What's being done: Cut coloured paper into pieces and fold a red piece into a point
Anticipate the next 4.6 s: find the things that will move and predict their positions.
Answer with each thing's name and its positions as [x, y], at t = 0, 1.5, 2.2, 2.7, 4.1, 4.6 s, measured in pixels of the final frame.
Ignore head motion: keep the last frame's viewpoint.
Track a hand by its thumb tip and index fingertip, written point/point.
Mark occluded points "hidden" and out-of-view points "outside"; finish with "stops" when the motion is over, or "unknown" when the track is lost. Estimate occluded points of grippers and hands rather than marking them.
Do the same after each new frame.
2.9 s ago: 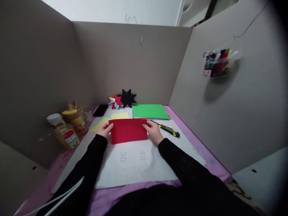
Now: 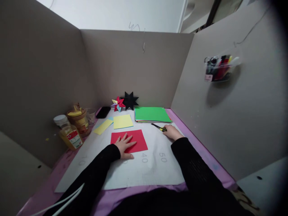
yellow and black utility knife: [165, 130] [160, 138] [156, 139] [157, 140] [156, 145] [150, 149]
right hand: [165, 132]/[164, 129] [163, 141]/[158, 138] [156, 140]/[151, 139] [156, 141]/[152, 140] [157, 146]/[153, 145] [151, 149]/[148, 148]

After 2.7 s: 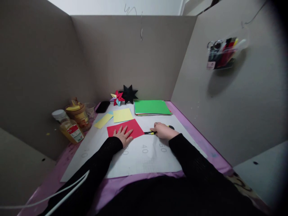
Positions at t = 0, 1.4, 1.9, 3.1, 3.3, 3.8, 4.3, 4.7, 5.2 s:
red paper: hidden hidden [126, 130] [126, 133] [127, 132] [125, 132] [126, 133] [124, 133] [135, 119]
yellow and black utility knife: [157, 132] [156, 136] [150, 140] [139, 145] [132, 147] [140, 140] [167, 125] stops
right hand: [156, 133]/[151, 132] [157, 137]/[153, 137] [150, 140]/[147, 140] [139, 145]/[137, 143] [134, 146]/[132, 145] [142, 143]/[137, 143] [144, 122]/[144, 118] [137, 131]/[139, 131] [146, 124]/[143, 125]

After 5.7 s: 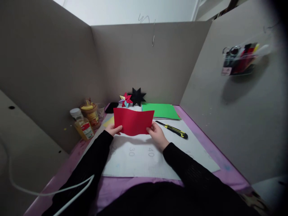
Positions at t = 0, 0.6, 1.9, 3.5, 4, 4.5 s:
red paper: [134, 122] [118, 109] [133, 123] [125, 118] stops
left hand: [122, 125]/[122, 126] [114, 119]/[113, 119] [126, 125]/[127, 124] [121, 122]/[120, 121] stops
right hand: [147, 127]/[147, 124] [135, 123]/[134, 122] [142, 124]/[140, 121] unknown

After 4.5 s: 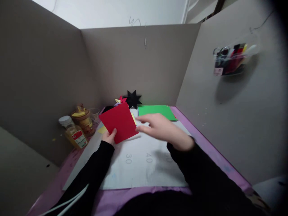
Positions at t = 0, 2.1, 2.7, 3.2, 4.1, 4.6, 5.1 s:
red paper: [119, 123] [111, 122] [122, 115] [127, 121] [129, 117] [128, 115] [129, 125]
stack of yellow and blue paper squares: [134, 118] [127, 115] [128, 130] [129, 133] [129, 129] [129, 130] [134, 146]
left hand: [116, 129]/[116, 128] [110, 130]/[109, 128] [120, 131]/[119, 127] [120, 129]/[120, 124] [122, 130]/[123, 126] [123, 132]/[123, 128] [123, 134]/[124, 131]
right hand: [139, 129]/[138, 118] [131, 117]/[131, 116] [136, 133]/[135, 130] [137, 127]/[136, 124] [137, 127]/[135, 125] [138, 129]/[136, 126] [138, 132]/[138, 131]

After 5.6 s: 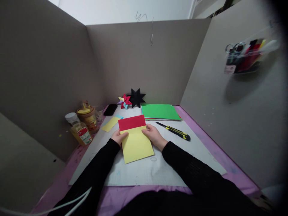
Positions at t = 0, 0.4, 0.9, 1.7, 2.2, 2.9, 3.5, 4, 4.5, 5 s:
red paper: [133, 124] [133, 128] [134, 126] [134, 125] [134, 125] [136, 129] [136, 128] [135, 131] [135, 130] [136, 127]
stack of yellow and blue paper squares: [136, 145] [137, 149] [136, 147] [137, 146] [137, 147] [139, 151] [139, 149] [136, 151] [137, 151] [136, 146]
right hand: [142, 129]/[142, 126] [141, 127]/[140, 118] [144, 131]/[142, 129] [143, 131]/[141, 129] [144, 132]/[142, 128] [146, 133]/[144, 131] [145, 133]/[143, 130] [149, 131]/[143, 131] [145, 133]/[142, 132] [145, 127]/[149, 118]

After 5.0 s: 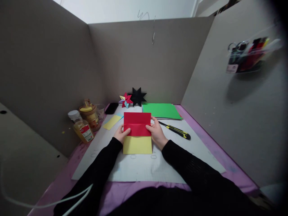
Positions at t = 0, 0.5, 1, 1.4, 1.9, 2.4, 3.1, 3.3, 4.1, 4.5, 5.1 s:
red paper: [137, 125] [140, 117] [149, 113] [148, 114] [152, 126] [151, 131] [152, 130] [152, 127] [149, 119] [147, 114] [140, 113]
stack of yellow and blue paper squares: [137, 143] [137, 133] [139, 129] [134, 125] [135, 128] [133, 130] [135, 130] [135, 130] [132, 126] [132, 125] [136, 131]
left hand: [131, 129]/[128, 125] [133, 136]/[132, 129] [133, 132]/[131, 128] [132, 129]/[130, 127] [130, 132]/[130, 130] [130, 132]/[130, 130] [132, 131]/[131, 129] [132, 132]/[132, 129] [127, 127]/[128, 125] [128, 126]/[128, 125] [129, 132]/[132, 129]
right hand: [146, 126]/[150, 117] [148, 123]/[146, 121] [152, 120]/[151, 119] [150, 121]/[152, 117] [151, 123]/[151, 117] [141, 122]/[138, 118] [149, 122]/[144, 116] [152, 125]/[151, 114] [153, 127]/[150, 123] [144, 126]/[143, 123] [147, 124]/[144, 120]

